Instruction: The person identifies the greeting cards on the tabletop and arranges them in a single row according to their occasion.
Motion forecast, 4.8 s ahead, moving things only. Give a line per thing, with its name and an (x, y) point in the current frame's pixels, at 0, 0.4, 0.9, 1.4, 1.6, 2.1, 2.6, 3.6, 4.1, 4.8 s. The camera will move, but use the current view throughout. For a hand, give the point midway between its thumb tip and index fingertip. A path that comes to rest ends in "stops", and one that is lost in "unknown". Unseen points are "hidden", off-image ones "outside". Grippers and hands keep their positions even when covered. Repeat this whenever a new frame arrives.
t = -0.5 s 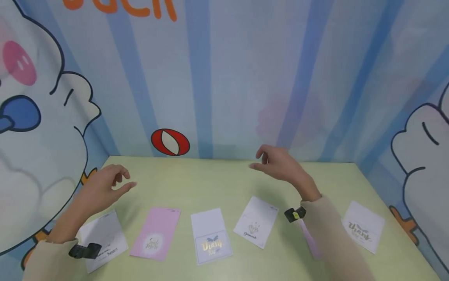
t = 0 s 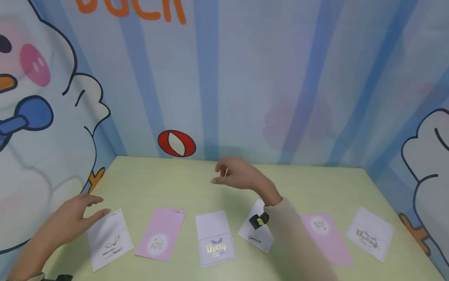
white greeting card with heart lettering: (109, 239) (109, 239) (109, 239) (109, 240) (108, 240) (107, 240) (107, 239) (108, 237) (107, 236) (124, 215)
left hand: (116, 201) (107, 212) (111, 224) (110, 227) (109, 228) (109, 228) (109, 232) (111, 227) (107, 222) (119, 202)
right hand: (214, 175) (184, 187) (143, 212) (123, 221) (121, 221) (118, 223) (116, 225) (122, 224) (130, 215) (148, 205)

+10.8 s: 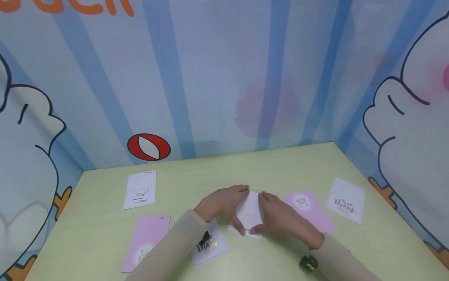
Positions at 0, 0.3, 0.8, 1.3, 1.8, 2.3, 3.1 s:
white greeting card with diamond design: (250, 213) (252, 213) (252, 213) (252, 214) (252, 215) (250, 210) (240, 190)
left hand: (246, 204) (247, 206) (246, 203) (247, 205) (247, 204) (243, 196) (228, 186)
right hand: (253, 206) (253, 205) (255, 207) (256, 206) (256, 204) (261, 204) (251, 185)

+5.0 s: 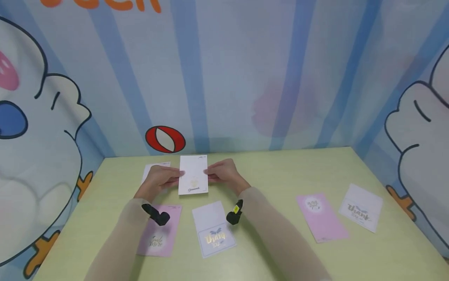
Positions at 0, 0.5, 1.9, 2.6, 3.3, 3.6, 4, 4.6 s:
left hand: (186, 169) (179, 168) (178, 172) (178, 171) (171, 193) (167, 205) (167, 211) (168, 218)
right hand: (206, 168) (201, 167) (203, 170) (198, 171) (189, 183) (182, 194) (179, 207) (173, 213)

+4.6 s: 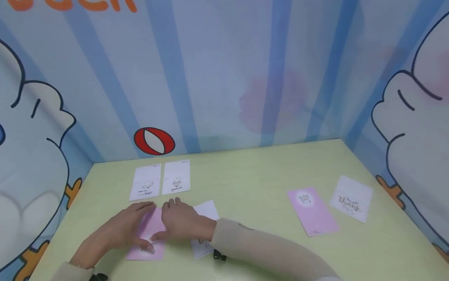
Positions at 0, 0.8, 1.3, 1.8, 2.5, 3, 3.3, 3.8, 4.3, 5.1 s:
pink greeting card with white circle: (150, 233) (150, 231) (149, 231) (150, 231) (165, 210) (178, 186) (187, 178) (197, 166) (205, 165) (206, 170)
left hand: (160, 221) (162, 221) (159, 219) (154, 211) (158, 199) (169, 181) (177, 173) (186, 161) (194, 162) (196, 168)
right hand: (165, 215) (168, 223) (166, 220) (173, 217) (181, 198) (194, 179) (202, 169) (209, 161) (215, 160) (216, 164)

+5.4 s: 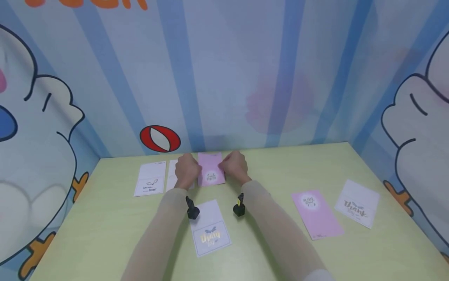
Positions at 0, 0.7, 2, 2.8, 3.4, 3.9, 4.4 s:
left hand: (199, 167) (199, 168) (259, 176) (293, 206) (301, 211) (299, 212) (298, 208)
right hand: (222, 164) (222, 166) (266, 174) (301, 196) (306, 200) stops

